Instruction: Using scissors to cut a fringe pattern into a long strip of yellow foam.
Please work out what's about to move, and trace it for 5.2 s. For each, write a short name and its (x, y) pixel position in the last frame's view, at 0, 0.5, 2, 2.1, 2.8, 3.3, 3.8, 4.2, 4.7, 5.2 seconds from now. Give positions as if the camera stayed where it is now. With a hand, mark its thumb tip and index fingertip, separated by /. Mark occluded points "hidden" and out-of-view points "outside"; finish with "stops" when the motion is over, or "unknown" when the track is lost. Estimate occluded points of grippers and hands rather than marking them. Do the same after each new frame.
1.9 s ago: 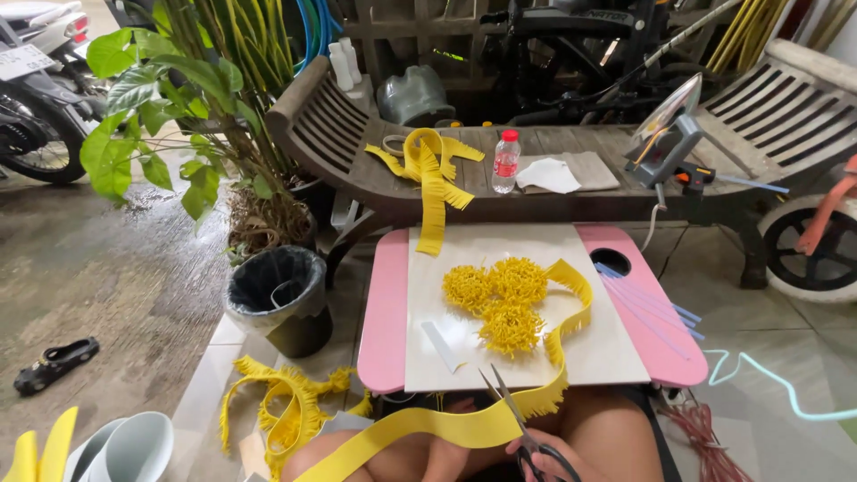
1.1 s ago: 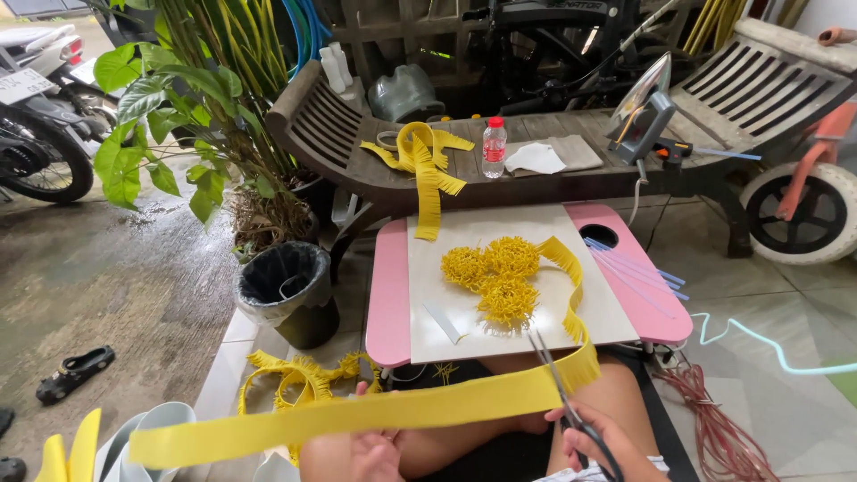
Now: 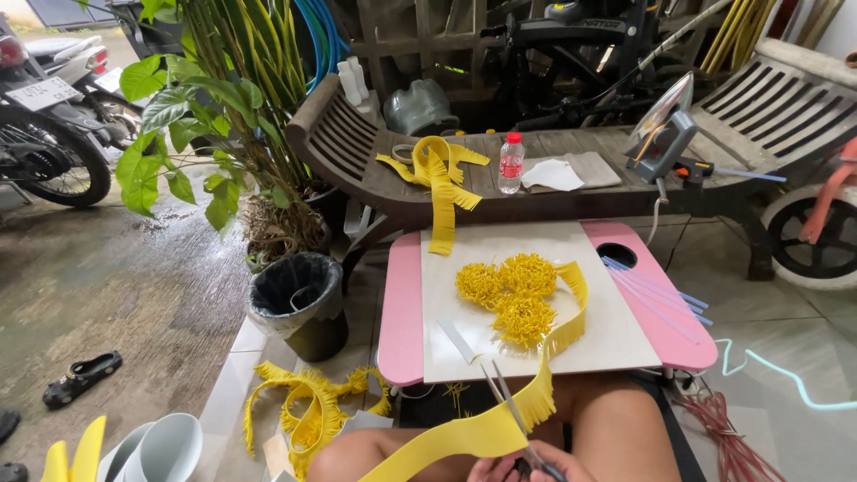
long yellow foam strip: (521, 433) (506, 444) (501, 401) stops
black-handled scissors: (524, 439) (504, 433) (532, 447) (530, 446) (531, 452) stops
right hand: (534, 471)/(509, 451) (536, 432)/(516, 426) (539, 478)/(512, 459) (538, 481)/(513, 463) outside/(514, 469) outside/(522, 475) outside/(521, 475) stops

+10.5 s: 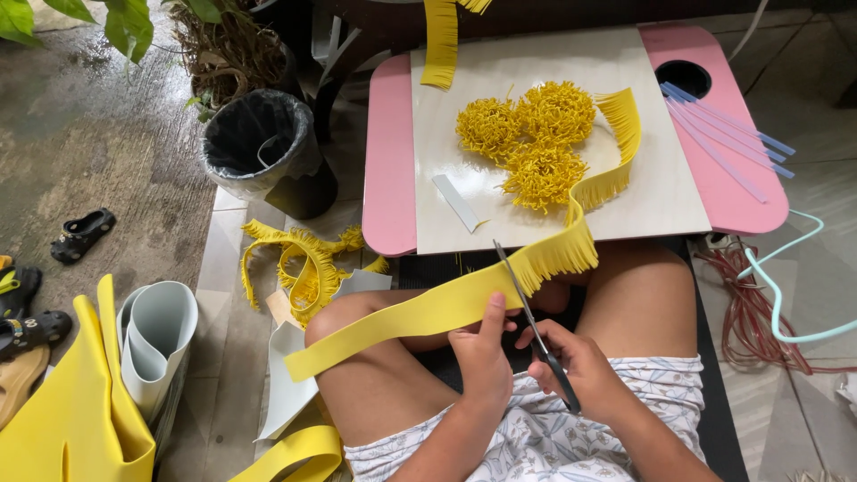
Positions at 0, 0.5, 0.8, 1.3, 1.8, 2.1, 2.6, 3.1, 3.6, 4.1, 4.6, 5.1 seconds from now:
long yellow foam strip: (516, 272) (525, 294) (525, 294) (523, 287) (514, 266) (514, 263) (514, 263) (513, 264) (512, 263) (511, 263) (504, 255) (508, 255)
left hand: (497, 299)/(498, 295) (517, 313)/(516, 315) (517, 313)/(518, 316) (509, 308)/(511, 305) (491, 300)/(491, 295) (492, 301)/(490, 296) (492, 301)/(490, 297) (493, 303)/(491, 297) (494, 302)/(492, 298) (495, 303)/(491, 299) (478, 304)/(479, 306) (483, 301)/(485, 300)
right hand: (526, 370)/(522, 348) (536, 361)/(524, 339) (535, 360)/(525, 338) (545, 363)/(521, 338) (522, 371)/(514, 349) (522, 372)/(519, 356) (518, 373)/(517, 354) (515, 377)/(516, 348) (513, 377)/(517, 346) (515, 382)/(516, 346) (515, 374)/(515, 354) (529, 377)/(511, 352)

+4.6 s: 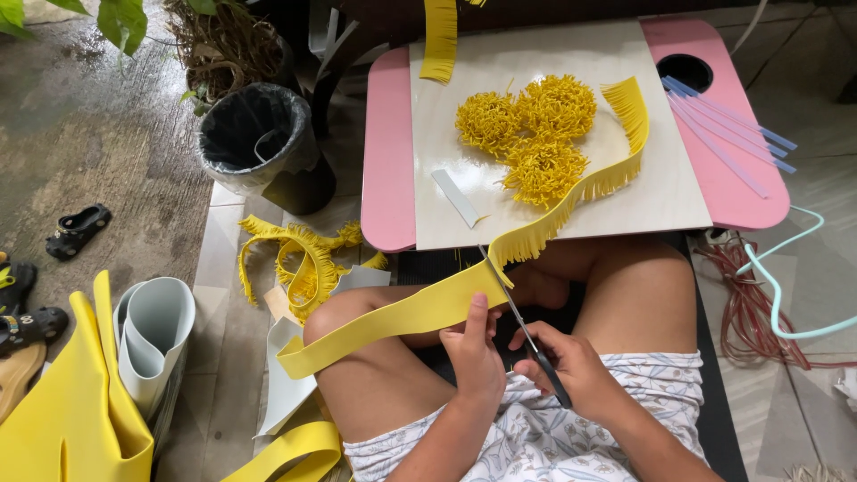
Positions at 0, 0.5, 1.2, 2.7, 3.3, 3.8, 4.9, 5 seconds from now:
right hand: (515, 370)/(515, 350) (529, 374)/(511, 348) (516, 376)/(517, 344) stops

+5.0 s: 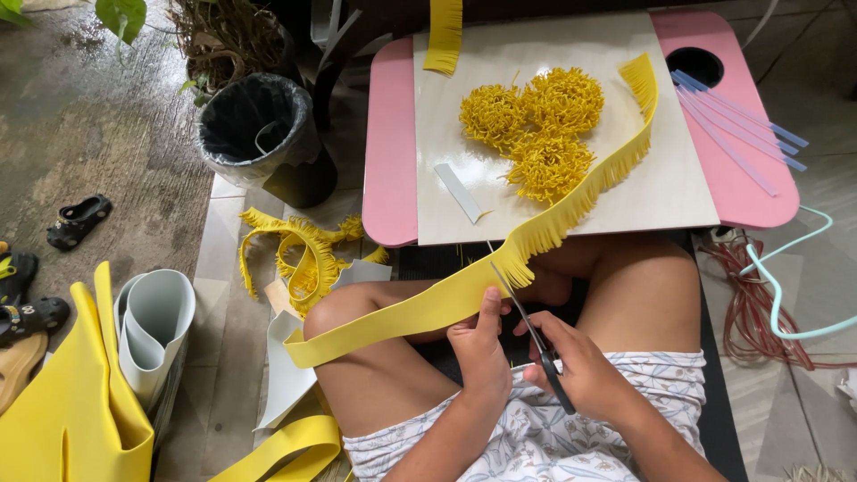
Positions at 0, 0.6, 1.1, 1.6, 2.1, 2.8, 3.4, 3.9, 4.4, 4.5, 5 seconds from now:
long yellow foam strip: (516, 245) (517, 242) (519, 242) (516, 246) (517, 241) (521, 242) (522, 241) (517, 238) (551, 267) (548, 264) (551, 259)
black-handled scissors: (533, 332) (534, 333) (534, 333) (529, 330) (529, 327) (533, 330) (533, 330) (534, 327) (547, 316) stops
left hand: (492, 295)/(492, 291) (494, 296)/(495, 292) (496, 296)/(497, 292) (492, 297)/(491, 291) (488, 296)/(490, 294) (496, 297)/(497, 290) (501, 300)/(499, 290) (491, 298)/(495, 294) (523, 312)/(522, 309) stops
right hand: (520, 372)/(520, 334) (514, 377)/(522, 331) (514, 377)/(524, 332) (511, 372)/(524, 335) (514, 367)/(522, 337) (512, 371)/(523, 323) (515, 373)/(524, 324) (518, 362)/(530, 340) (535, 353)/(528, 329) (534, 352)/(525, 327) (540, 356)/(526, 329)

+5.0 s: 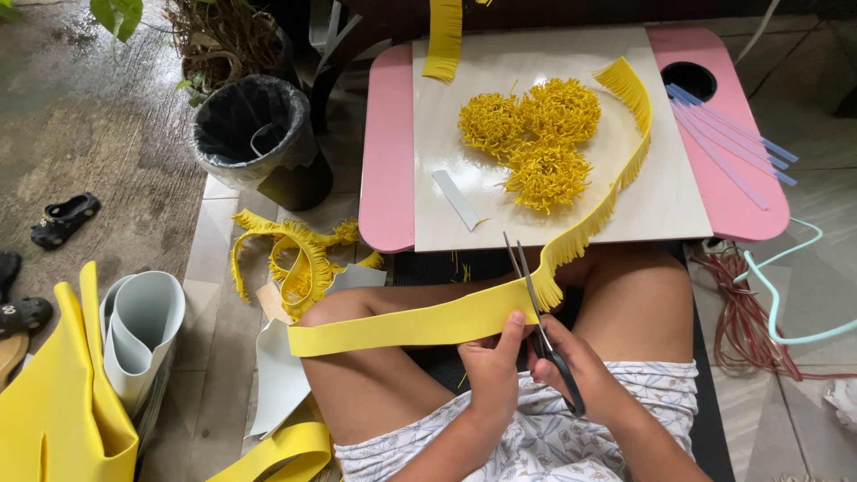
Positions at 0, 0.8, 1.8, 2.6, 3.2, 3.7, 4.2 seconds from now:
long yellow foam strip: (546, 269) (512, 255) (520, 254) (516, 247) stops
black-handled scissors: (541, 327) (527, 336) stops
left hand: (517, 318)/(517, 314) (495, 307)/(491, 302) stops
right hand: (535, 366)/(521, 339) (515, 374)/(515, 358) (508, 377)/(518, 349) (514, 371)/(524, 352) (518, 372)/(520, 358) (516, 381)/(513, 348) (513, 378)/(519, 361)

